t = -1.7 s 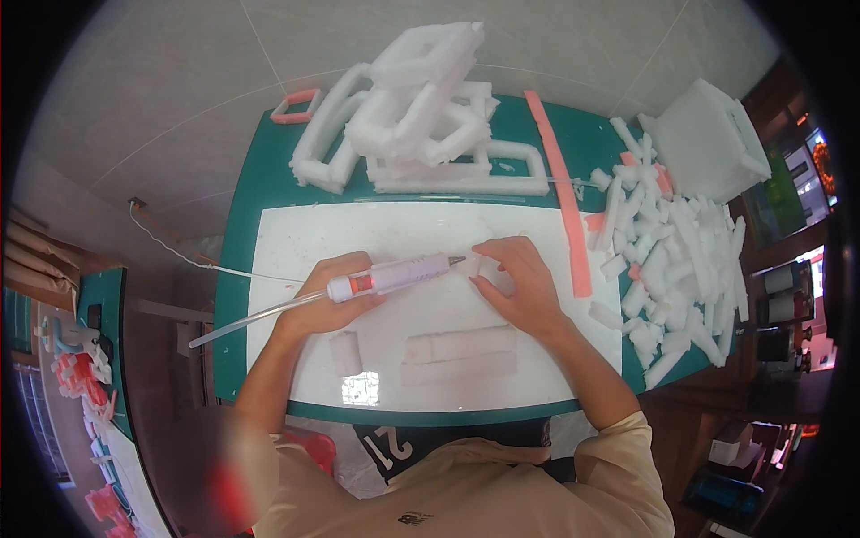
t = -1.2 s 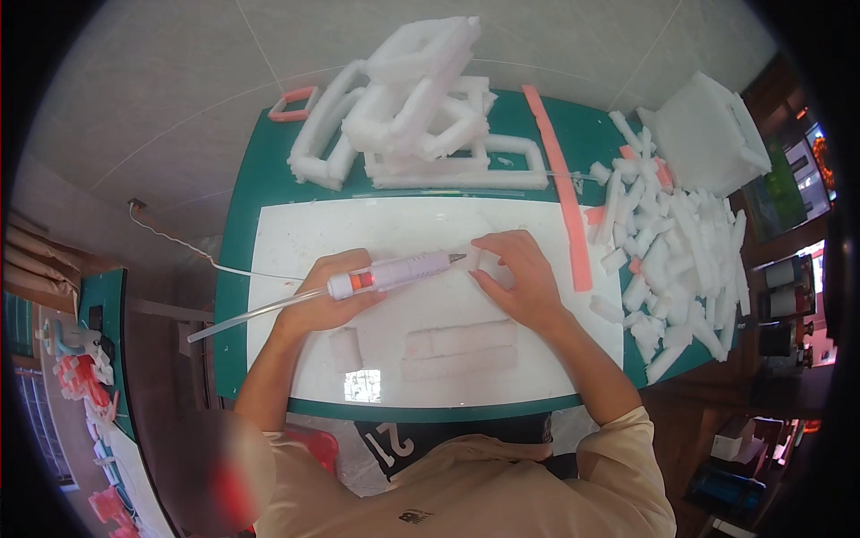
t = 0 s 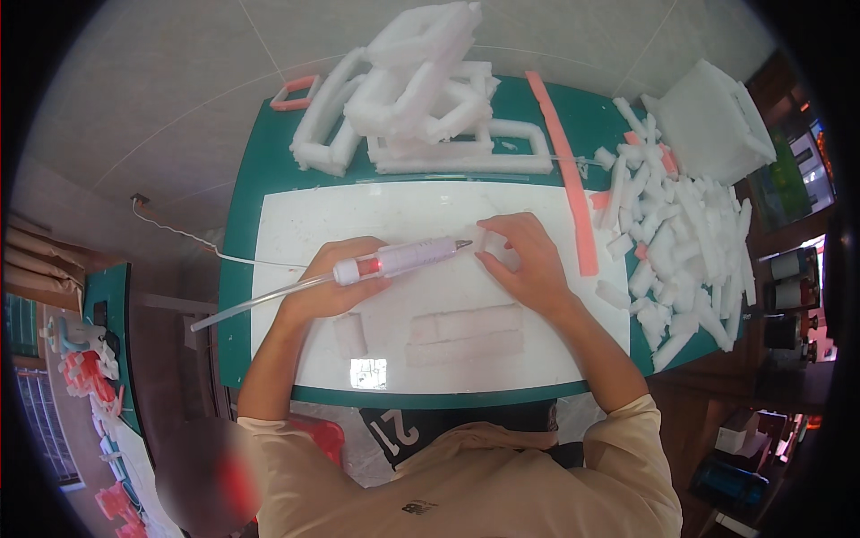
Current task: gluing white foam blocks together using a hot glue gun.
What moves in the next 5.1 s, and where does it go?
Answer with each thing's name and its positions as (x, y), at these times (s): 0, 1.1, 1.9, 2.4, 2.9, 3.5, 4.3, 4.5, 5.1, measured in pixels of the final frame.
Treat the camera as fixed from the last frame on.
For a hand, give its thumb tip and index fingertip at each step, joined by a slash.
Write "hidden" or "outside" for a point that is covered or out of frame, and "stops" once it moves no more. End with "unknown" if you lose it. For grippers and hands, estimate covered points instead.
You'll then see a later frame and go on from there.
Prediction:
white hot glue gun: (398, 260) (393, 258) (393, 255) (393, 259) (388, 229) (399, 225) stops
small white foam block: (493, 243) (490, 242) (488, 243) (489, 245) (536, 271) (535, 311) (518, 302) (513, 302) (510, 305)
long white foam strip: (466, 323) (466, 323) (466, 323) (466, 323) (466, 323) (466, 323) (456, 305) stops
left hand: (387, 284)/(388, 263) (384, 281)/(369, 271) (384, 278)/(366, 270) (382, 283)/(380, 262) (375, 257)/(373, 233) (387, 248)/(383, 234) stops
right hand: (484, 254)/(482, 227) (484, 254)/(482, 227) (486, 255)/(482, 229) (487, 257)/(481, 230) (554, 288)/(533, 249) (553, 328)/(544, 295) (531, 318)/(523, 286) (527, 316)/(518, 285) (522, 320)/(514, 293)

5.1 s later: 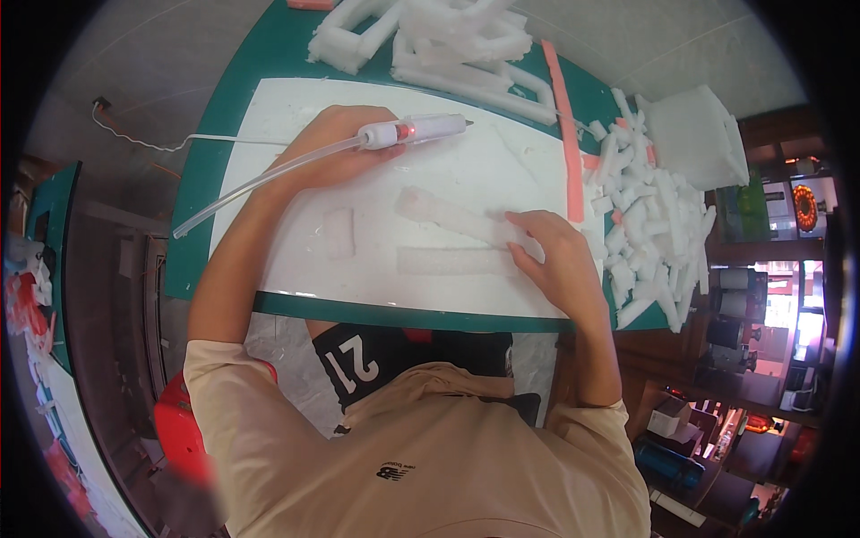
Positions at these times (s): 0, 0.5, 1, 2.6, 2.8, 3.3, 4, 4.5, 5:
small white foam block: (508, 230) (507, 231) (507, 233) (507, 233) (507, 233) (507, 233) (509, 231) (513, 228) (558, 217)
long white foam strip: (454, 219) (456, 219) (455, 218) (457, 219) (456, 219) (455, 220) (455, 219) (456, 219) (509, 209)
right hand: (517, 247)/(514, 218) (516, 248)/(511, 221) (516, 249)/(512, 221) (515, 251)/(511, 224) (514, 251)/(510, 223) (514, 251)/(510, 223) (519, 250)/(517, 217) (522, 246)/(522, 207) (566, 232)/(568, 202)

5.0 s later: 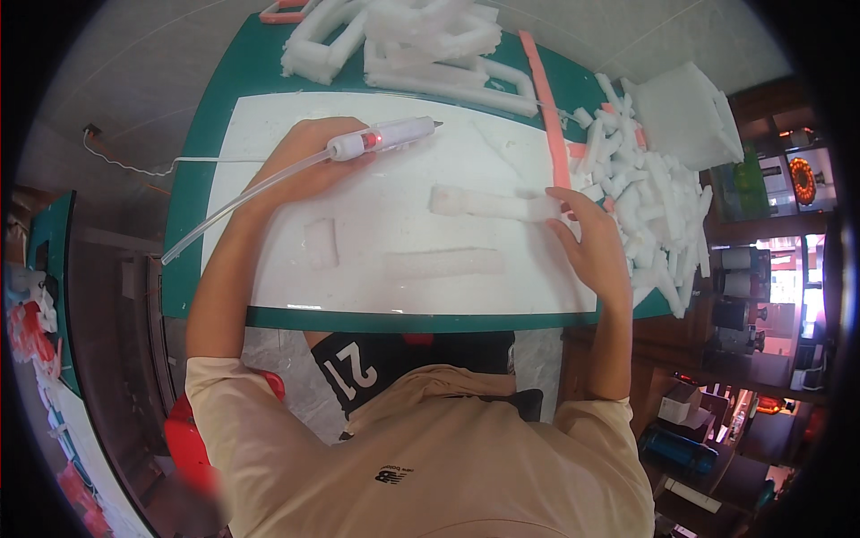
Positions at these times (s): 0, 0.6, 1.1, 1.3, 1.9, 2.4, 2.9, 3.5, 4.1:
small white foam block: (544, 210) (549, 211) (540, 210) (539, 210) (537, 210) (546, 217) (549, 228) stops
small white foam block: (320, 243) (320, 243) (320, 243) (320, 243) (320, 243) (320, 243) (320, 243) (320, 243) (435, 207)
right hand: (554, 225)/(554, 193) (560, 224)/(556, 198) (556, 223)/(549, 201) (556, 223)/(548, 201) (553, 223)/(547, 198) (556, 231)/(555, 186) (562, 230)/(566, 203) (361, 307)/(338, 271) (454, 233)/(457, 200)

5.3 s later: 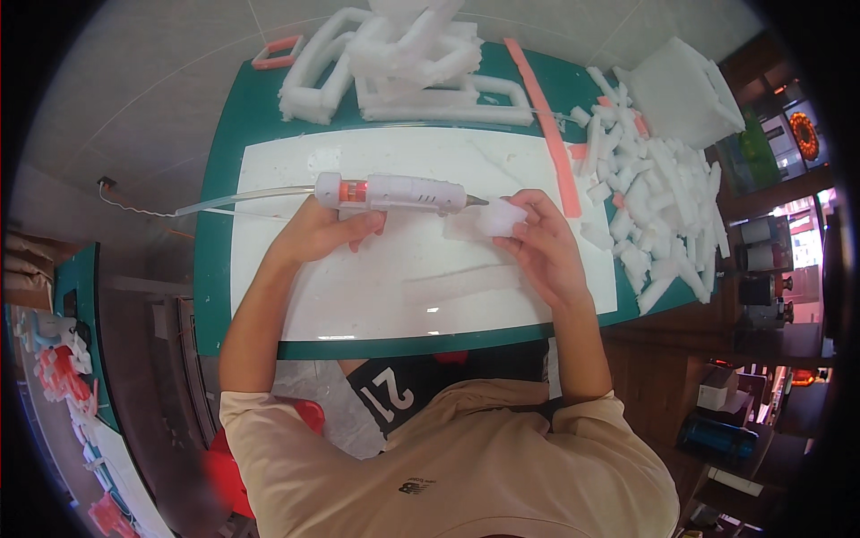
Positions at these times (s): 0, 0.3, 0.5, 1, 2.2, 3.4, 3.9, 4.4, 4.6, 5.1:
white hot glue gun: (395, 192) (393, 195) (394, 196) (396, 199) (402, 197) (397, 162) (403, 160) (382, 141) stops
small white foam block: (500, 218) (499, 220) (505, 216) (509, 212) (505, 212) (488, 217) (475, 216) (470, 222) stops
left hand: (379, 222)/(380, 215) (378, 224)/(378, 216) (377, 225)/(378, 218) (379, 230)/(381, 216) (386, 224)/(382, 206) (387, 190)/(383, 178) (390, 188)/(386, 177) (379, 173)/(370, 169) stops
right hand: (516, 228)/(510, 200) (517, 226)/(511, 201) (520, 226)/(515, 197) (524, 222)/(520, 194) (520, 223)/(516, 195) (500, 233)/(495, 197) (487, 229)/(482, 189) (485, 233)/(473, 196) (484, 236)/(471, 206) (480, 236)/(469, 209)

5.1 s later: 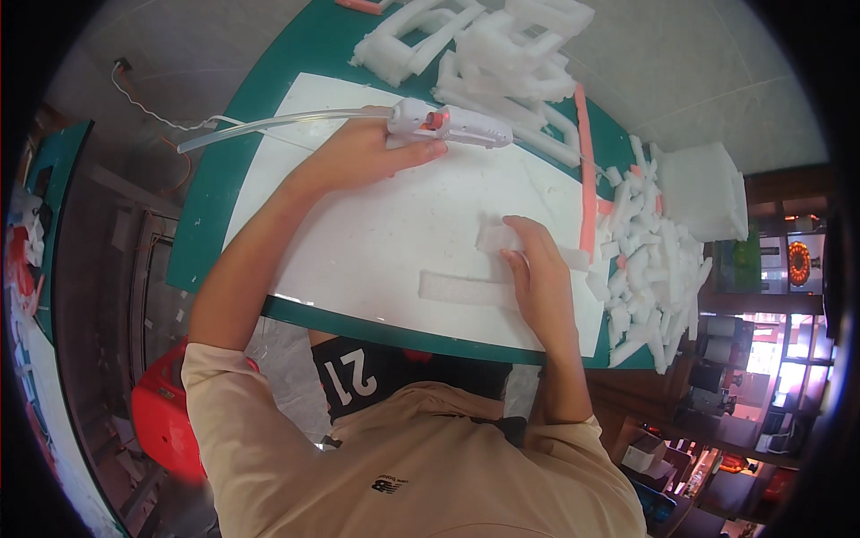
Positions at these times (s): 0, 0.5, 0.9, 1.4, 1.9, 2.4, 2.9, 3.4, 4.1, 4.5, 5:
white hot glue gun: (454, 125) (451, 132) (434, 129) (416, 127) (418, 121) (422, 119) (425, 120) (430, 113) stops
left hand: (442, 151)/(426, 144) (435, 156)/(421, 148) (425, 150)/(421, 145) (407, 146)/(410, 141) (410, 141)/(408, 133) (409, 145)/(404, 131) (409, 157)/(401, 123) (398, 149)/(390, 125) (406, 149)/(384, 125) (410, 153)/(400, 124) (406, 152)/(391, 127)
right hand: (509, 252)/(510, 224) (501, 257)/(500, 224) (495, 260)/(496, 224) (494, 264)/(488, 228) (497, 262)/(490, 227) (502, 264)/(499, 229) (516, 266)/(502, 231) (514, 259)/(504, 230) (515, 264)/(507, 227) (514, 257)/(507, 225) (513, 256)/(506, 224)

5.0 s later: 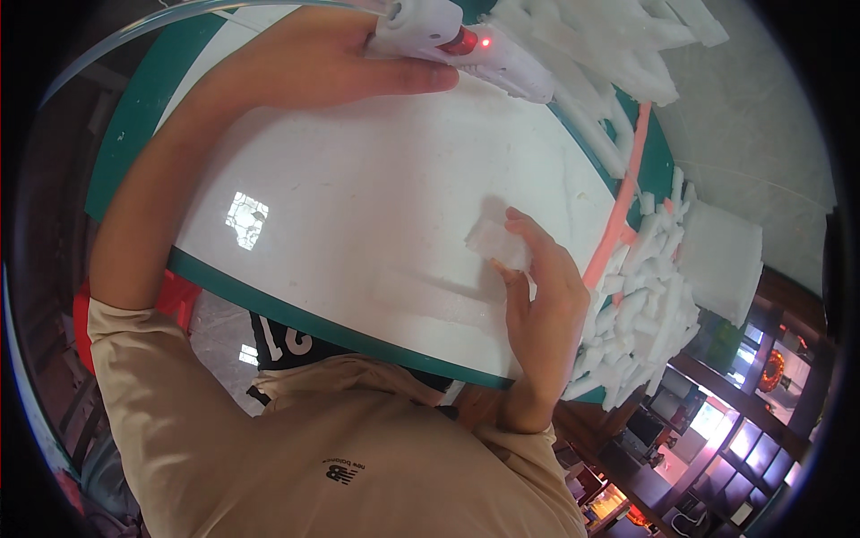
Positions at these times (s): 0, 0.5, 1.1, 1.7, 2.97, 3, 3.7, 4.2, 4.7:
white hot glue gun: (473, 48) (476, 54) (473, 54) (469, 55) (503, 53) (505, 54) (498, 56) (496, 57) (487, 55)
small white foam block: (499, 245) (500, 244) (499, 244) (498, 242) (509, 261) stops
left hand: (417, 84)/(409, 44) (416, 85)/(412, 45) (417, 83)/(414, 45) (438, 82)/(438, 54) (470, 91)/(453, 54) (468, 90)/(451, 53) (464, 91)/(448, 54) (460, 94)/(449, 57) (455, 93)/(443, 58)
right hand: (510, 263)/(518, 225) (509, 262)/(518, 225) (508, 263)/(514, 226) (501, 258)/(515, 214) (511, 266)/(544, 207) (511, 267)/(543, 208) (507, 284)/(548, 223) (526, 293)/(567, 236) (541, 301)/(574, 255)

